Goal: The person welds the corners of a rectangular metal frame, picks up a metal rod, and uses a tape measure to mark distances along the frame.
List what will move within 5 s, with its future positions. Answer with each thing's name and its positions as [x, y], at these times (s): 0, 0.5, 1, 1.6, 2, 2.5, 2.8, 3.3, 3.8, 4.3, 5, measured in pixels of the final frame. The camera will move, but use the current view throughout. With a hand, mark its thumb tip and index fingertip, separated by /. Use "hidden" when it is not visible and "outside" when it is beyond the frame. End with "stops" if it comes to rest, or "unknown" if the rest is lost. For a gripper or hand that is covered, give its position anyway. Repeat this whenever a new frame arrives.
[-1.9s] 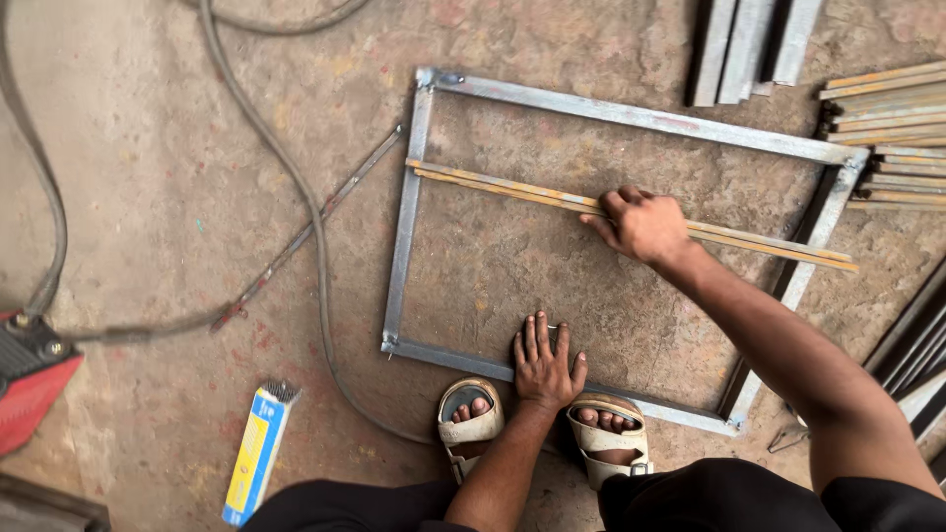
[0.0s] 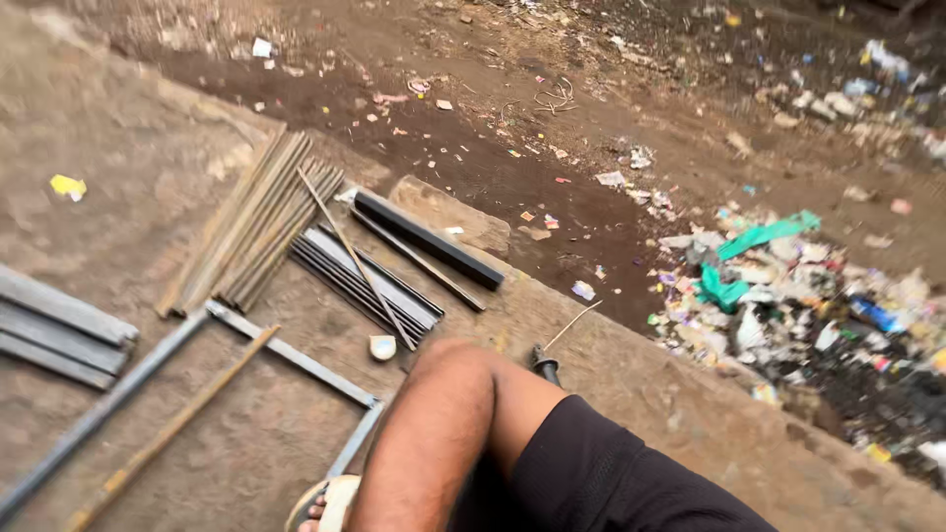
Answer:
thin rusty metal rod: hidden hidden [155, 443] [113, 431] [145, 451] [206, 459] [226, 446] [232, 440] [205, 471] stops
thin rusty metal rod: hidden hidden [165, 465] [117, 458] [145, 480] [197, 475] [216, 459] [221, 450] [191, 476] stops

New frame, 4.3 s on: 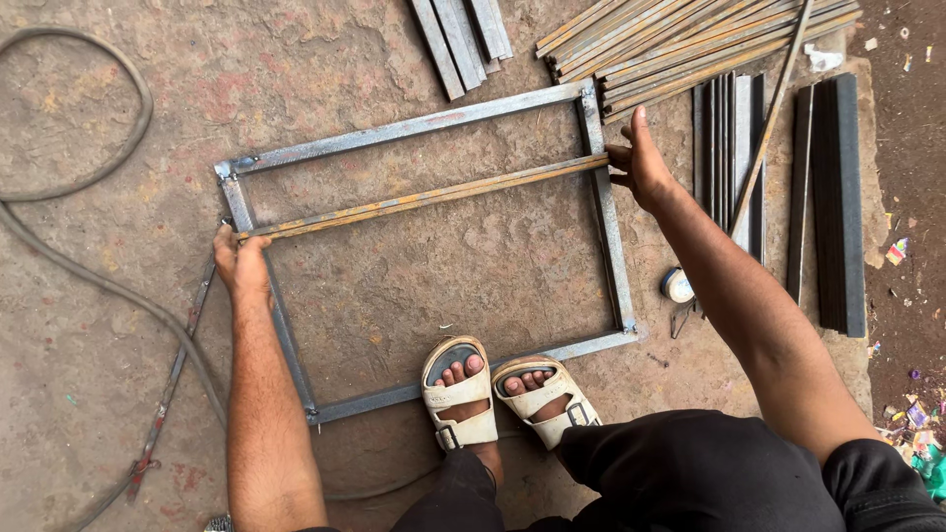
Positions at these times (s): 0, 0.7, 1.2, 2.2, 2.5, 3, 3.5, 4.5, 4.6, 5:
thin rusty metal rod: [423, 195] [426, 193] [430, 188] [442, 178] [439, 180] [430, 157] stops
thin rusty metal rod: [424, 202] [427, 200] [431, 198] [444, 194] [440, 196] [439, 206] [446, 212] [439, 207] stops
left hand: [264, 240]/[221, 223] [265, 245]/[224, 231] [252, 234]/[219, 227] [227, 211]/[249, 217] [228, 212]/[231, 210] [215, 234]/[226, 237] [231, 238]/[235, 239] [209, 235]/[187, 240] [203, 233]/[180, 237] [217, 230]/[192, 230]
right hand: [645, 111]/[626, 125] [618, 125]/[633, 124] [624, 124]/[627, 124] [637, 104]/[610, 126] [636, 112]/[647, 111] [647, 134]/[644, 136] [642, 143]/[643, 145] [602, 43]/[587, 8] [600, 22]/[585, 1] [594, 40]/[577, 14]

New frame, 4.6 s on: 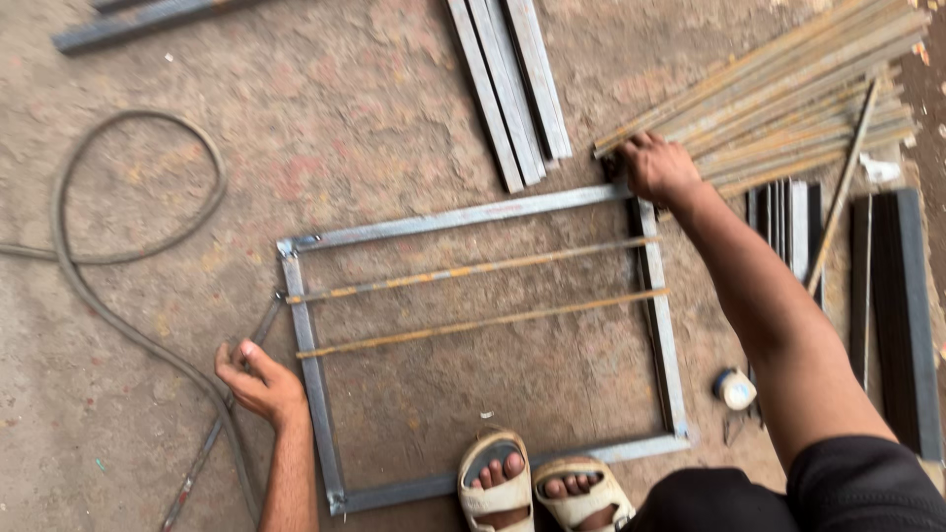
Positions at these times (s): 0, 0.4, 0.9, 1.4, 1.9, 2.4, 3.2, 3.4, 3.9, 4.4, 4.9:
thin rusty metal rod: hidden hidden hidden hidden hidden hidden [755, 98] [741, 124] [623, 284] [571, 328] [521, 322]
thin rusty metal rod: hidden hidden hidden hidden hidden hidden [760, 103] [747, 130] [636, 297] [583, 342] [531, 336]
left hand: [248, 344]/[226, 346] [261, 341]/[237, 339] [262, 341]/[238, 339] [261, 344]/[240, 342] [254, 345]/[235, 343] [252, 349]/[234, 344] [265, 345]/[247, 336] [344, 324]/[340, 311] [542, 361]/[552, 361] [541, 386]/[555, 418] [478, 395]/[450, 380]
right hand: [630, 160]/[615, 141] [625, 174]/[608, 151] [608, 194]/[615, 158] [605, 186]/[609, 155] [596, 192]/[611, 160] [589, 181]/[612, 156] [627, 196]/[632, 180] [629, 227]/[621, 208] [557, 462]/[544, 453] outside [532, 496]/[510, 442]

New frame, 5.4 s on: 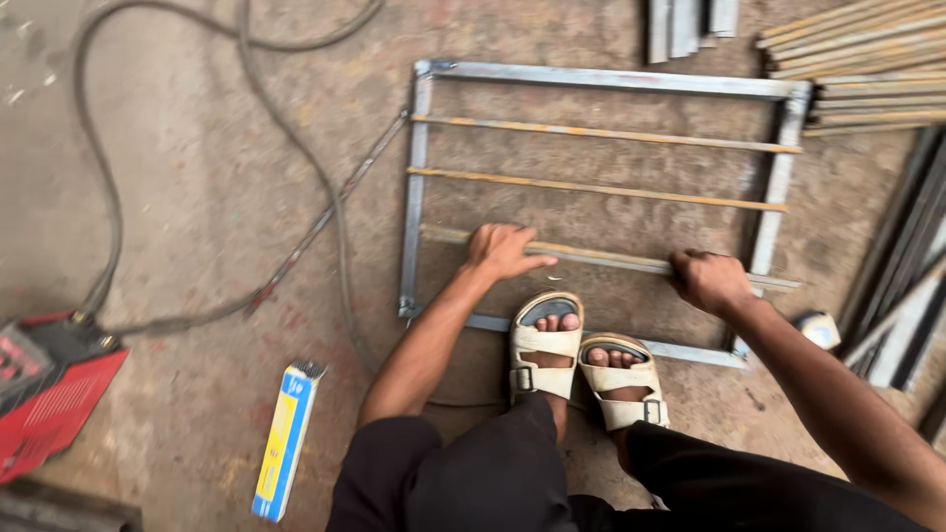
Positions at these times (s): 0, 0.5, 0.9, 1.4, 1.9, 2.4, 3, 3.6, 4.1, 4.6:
thin rusty metal rod: [609, 256] [598, 254] [588, 256] [582, 241] [564, 241] [580, 237] [607, 234] stops
thin rusty metal rod: [608, 263] [594, 253] [586, 253] [597, 270] stops
left hand: [554, 262]/[525, 243] [534, 248]/[506, 242] [529, 252]/[501, 246] [525, 241]/[498, 227] [395, 220]/[388, 211] [385, 221]/[382, 219] [383, 197]/[378, 197] [390, 170]/[389, 170] [381, 148]/[373, 147] [380, 132]/[375, 136]
right hand: [667, 273]/[678, 264] [634, 265]/[657, 260] [633, 266]/[655, 268] [633, 253]/[653, 249] [796, 260]/[810, 250] [761, 280]/[771, 262] [778, 245]/[797, 234] [768, 235]/[778, 222] [800, 215]/[814, 175] [784, 204]/[794, 175]

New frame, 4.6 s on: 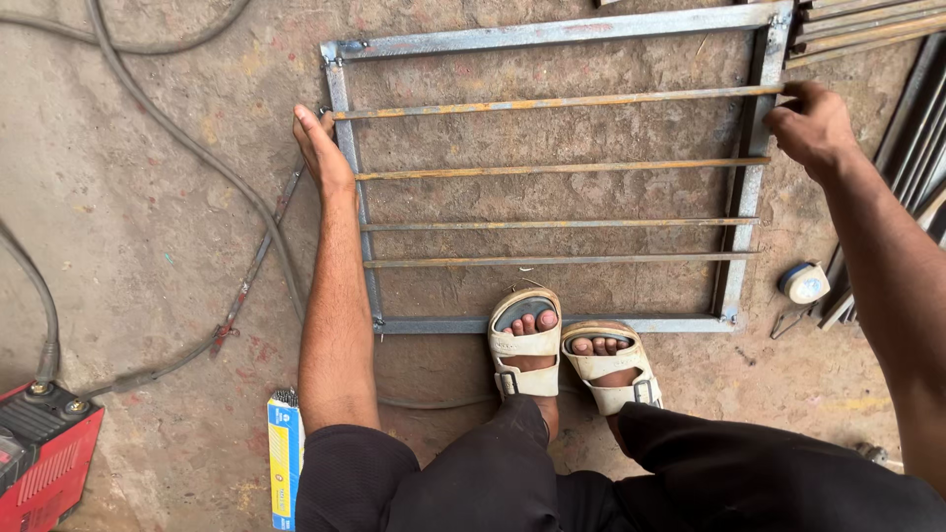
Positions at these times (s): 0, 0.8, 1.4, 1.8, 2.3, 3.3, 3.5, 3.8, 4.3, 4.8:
thin rusty metal rod: [556, 102] [560, 99] [557, 101] [556, 83] stops
thin rusty metal rod: [562, 168] [562, 168] [562, 168] [556, 150] [561, 146] [550, 139] stops
thin rusty metal rod: [562, 260] [562, 260] [562, 260] [562, 260] [562, 260] [560, 238] [553, 231] [561, 237] [559, 250] [554, 257]
left hand: [298, 115]/[299, 111] [287, 113]/[306, 116] [288, 111]/[303, 118] [312, 126]/[319, 132] [337, 136]/[328, 138] [333, 220]/[323, 217] [336, 232]/[339, 224] [345, 238]/[344, 223] [348, 247]/[347, 231] [352, 263]/[351, 256]
right hand: [775, 125]/[788, 86] [775, 111]/[783, 87] [774, 117]/[785, 88] [775, 135]/[775, 124] [774, 158]/[774, 137] [778, 230]/[769, 207] [771, 238]/[777, 199] [771, 251]/[779, 212] [755, 268]/[759, 225] [755, 273]/[760, 227]

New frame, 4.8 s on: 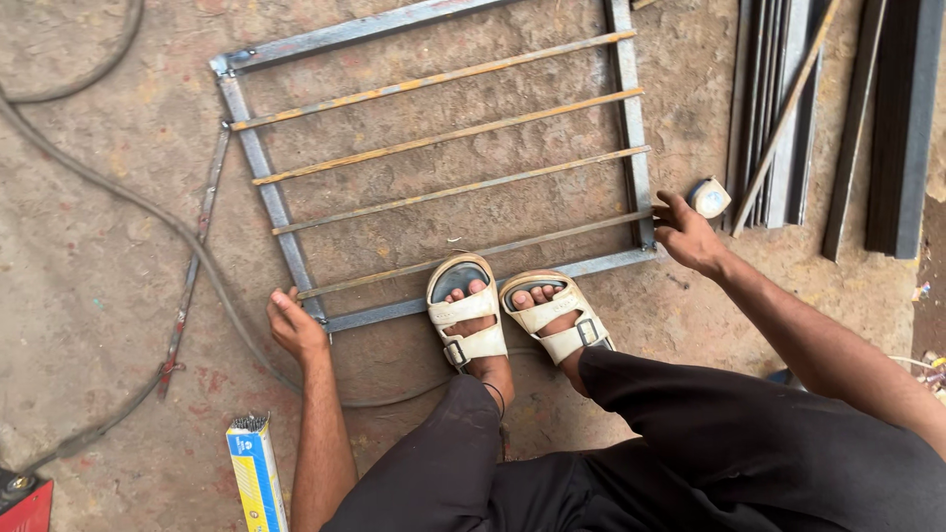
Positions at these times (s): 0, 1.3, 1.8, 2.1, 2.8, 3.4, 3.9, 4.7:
left hand: [278, 295]/[281, 288] [275, 281]/[267, 278] [273, 280]/[251, 283] [283, 272]/[274, 271] [235, 225]/[246, 224] [240, 209]/[237, 213] [219, 186]/[228, 187] [222, 191]/[227, 191]
right hand: [662, 234]/[661, 191] [661, 241]/[662, 195] [666, 228]/[681, 174] [664, 221]/[672, 172] [655, 173]/[662, 126] [658, 156]/[672, 105] [647, 123]/[671, 67] [661, 126]/[681, 61]

